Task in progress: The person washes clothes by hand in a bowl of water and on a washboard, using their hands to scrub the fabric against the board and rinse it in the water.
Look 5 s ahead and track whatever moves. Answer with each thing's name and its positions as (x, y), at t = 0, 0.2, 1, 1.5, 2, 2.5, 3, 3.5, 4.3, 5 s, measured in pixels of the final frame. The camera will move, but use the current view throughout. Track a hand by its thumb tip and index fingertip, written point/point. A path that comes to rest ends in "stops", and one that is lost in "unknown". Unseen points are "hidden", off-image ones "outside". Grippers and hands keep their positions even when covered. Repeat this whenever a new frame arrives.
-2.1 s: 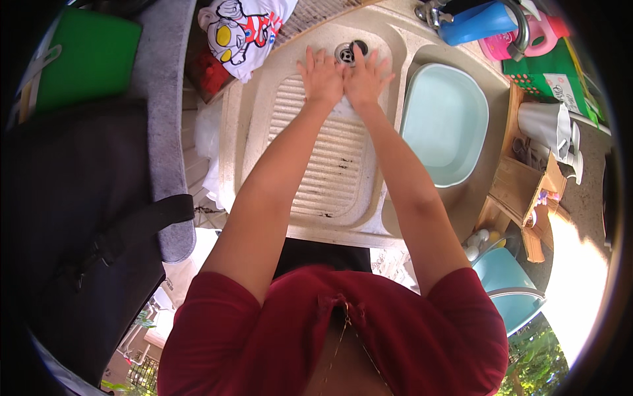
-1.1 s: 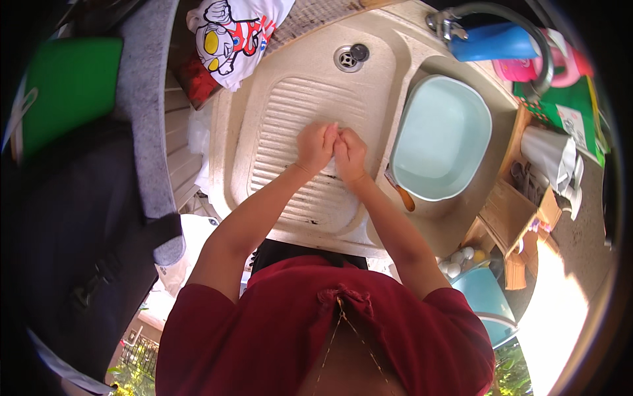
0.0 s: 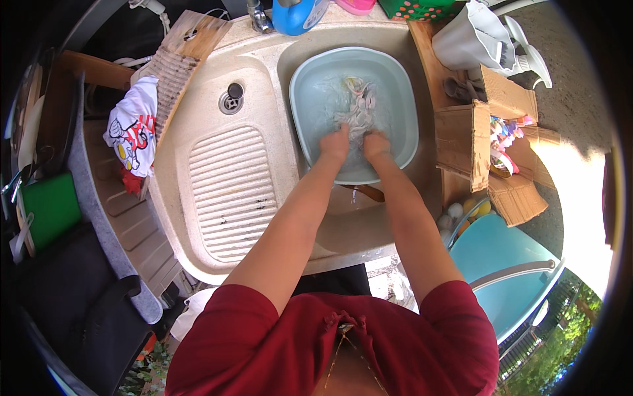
white patterned garment: (357, 111) (357, 135) (357, 115) (349, 112) outside (185, 197) (198, 222) (187, 193) (207, 227) (183, 190)
left hand: (342, 137)/(343, 130) (332, 151)/(332, 147) (339, 130)/(339, 121) (337, 148)/(333, 139) (262, 130)/(278, 121) (208, 189)/(202, 180) (236, 224)/(246, 219) (231, 136)/(225, 128) (240, 189)/(238, 181) (221, 127)/(212, 118)
right hand: (366, 140)/(369, 136) (374, 153)/(372, 154) (369, 139)/(374, 129) (357, 145)/(357, 139) (285, 134)/(297, 110) (216, 166)/(216, 146) (270, 165)/(257, 156) (239, 137)/(240, 120) (248, 201)/(248, 192) (232, 123)/(240, 120)

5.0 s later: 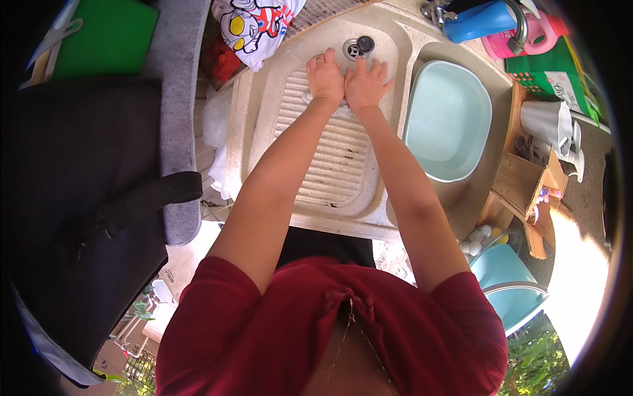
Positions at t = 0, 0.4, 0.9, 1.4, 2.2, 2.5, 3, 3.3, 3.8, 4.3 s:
white patterned garment: (342, 103) (343, 136) (344, 150) (347, 129) (343, 208) stops
light blue plastic basin: (447, 121) (447, 121) (447, 121) (447, 121) (447, 121) (444, 117) (446, 145) (450, 161) (438, 166) (441, 175)
left hand: (336, 68)/(332, 56) (341, 95)/(336, 86) (331, 139)/(331, 135) (344, 114)/(344, 112) (337, 156)/(331, 152) (349, 154)/(344, 142) (434, 158)/(417, 117) (421, 177)/(423, 131) (374, 201)/(368, 143) (358, 200)/(371, 162)
right hand: (351, 71)/(357, 73) (349, 108)/(353, 108) (338, 162)/(339, 167) (348, 117)/(345, 127) (410, 157)/(411, 161) (432, 157)/(428, 156) (438, 188)/(432, 180) (430, 212)/(427, 201) (436, 242)/(427, 230) (438, 252)/(441, 244)

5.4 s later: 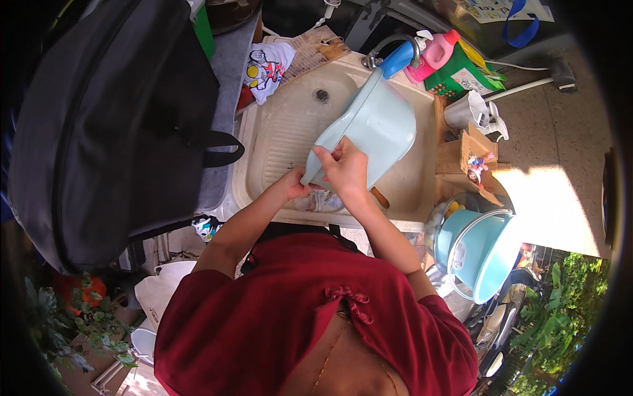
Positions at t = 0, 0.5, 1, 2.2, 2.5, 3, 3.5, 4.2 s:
white patterned garment: (321, 201) (321, 201) (321, 201) (321, 201) (321, 201) (332, 189) (340, 179) (336, 179)
light blue plastic basin: (364, 134) (400, 139) (404, 146) (385, 142) (386, 144) (393, 143) stops
left hand: (311, 168)/(324, 169) (342, 159)/(347, 146) (371, 152)/(365, 130) (358, 63)/(356, 60) (325, 121)/(323, 115) (312, 188)/(306, 172) (315, 151)/(308, 145) (330, 132)/(329, 116)
right hand: (319, 149)/(331, 154) (399, 184)/(395, 185) (401, 184)/(394, 183) (378, 179)/(372, 183) (381, 181)/(376, 184) (353, 179)/(362, 170) (329, 188)/(335, 171) (328, 186)/(334, 170)

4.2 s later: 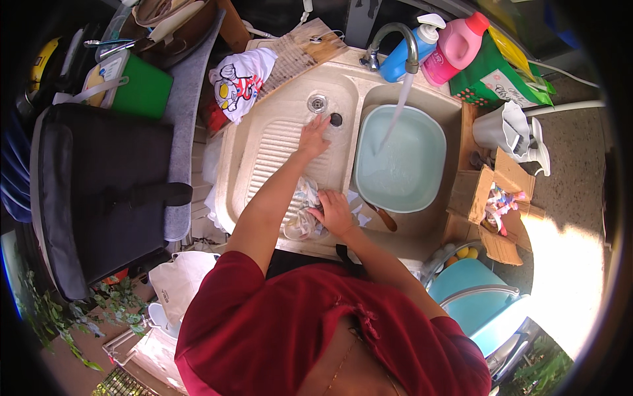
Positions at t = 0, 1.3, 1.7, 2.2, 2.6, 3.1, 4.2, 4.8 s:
white patterned garment: (306, 212) (297, 224) (297, 224) (300, 225) (297, 224) (299, 224) (266, 203) (245, 237)
left hand: (329, 141)/(328, 122) (308, 200)/(305, 184) (309, 199)/(305, 184) (307, 200)/(304, 185) (307, 201)/(303, 185) (307, 201)/(304, 186) (246, 183)/(249, 176) (231, 193)/(258, 170)
right hand: (311, 210)/(319, 192) (317, 207)/(320, 190) (318, 208)/(321, 190) (316, 208)/(321, 192) (317, 208)/(321, 191) (318, 209)/(320, 193) (359, 166)/(359, 159) (322, 210)/(329, 190)

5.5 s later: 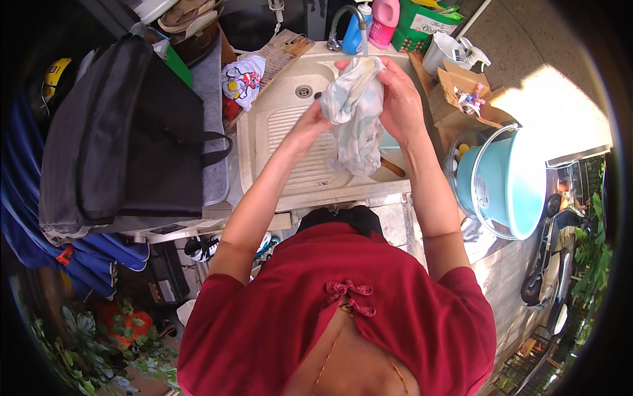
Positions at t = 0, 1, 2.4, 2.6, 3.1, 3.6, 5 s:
white patterned garment: (356, 114) (362, 95) (368, 88) (364, 105) (387, 91) (387, 80) (401, 87)
left hand: (337, 119)/(335, 100) (258, 49)/(295, 29) (380, 46)/(372, 46) (384, 62)/(372, 55) (347, 83)/(348, 81) (370, 77)/(367, 68) (388, 94)/(381, 85)
right hand: (385, 68)/(369, 59) (450, 85)/(450, 80) (397, 47)/(398, 39) (389, 65)/(388, 61) (434, 57)/(433, 57) (412, 78)/(413, 72) (418, 87)/(417, 84)

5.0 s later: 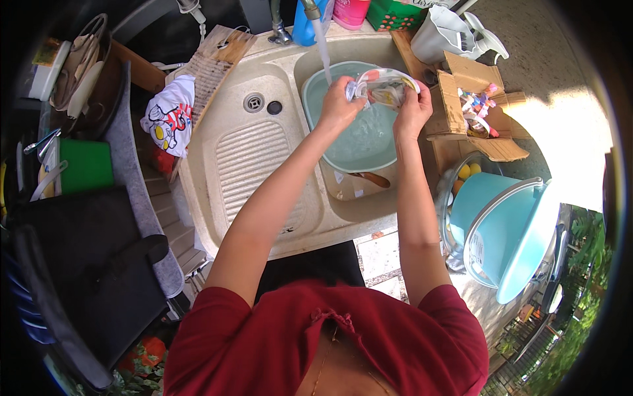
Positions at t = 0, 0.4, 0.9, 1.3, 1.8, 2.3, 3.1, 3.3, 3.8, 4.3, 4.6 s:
white patterned garment: (383, 89) (351, 121) (379, 83) (364, 113) (350, 121) (269, 137) (261, 158) (266, 171) (263, 168) (268, 170) (261, 158)
left hand: (364, 102)/(354, 87) (349, 148)/(344, 145) (376, 76)/(375, 75) (357, 107)/(358, 110) (356, 145)/(341, 124) (244, 157)/(243, 143) (251, 138)/(249, 138) (256, 165)/(257, 163) (253, 160)/(254, 160) (255, 157)/(256, 162) (252, 135)/(252, 141)
right hand: (407, 89)/(406, 84) (358, 145)/(359, 139) (387, 68)/(386, 69) (381, 110)/(382, 107) (356, 119)/(358, 115) (283, 122)/(277, 108) (262, 138)/(265, 126) (271, 171)/(273, 163) (265, 162)/(265, 154) (265, 161)/(268, 155) (257, 139)/(259, 133)

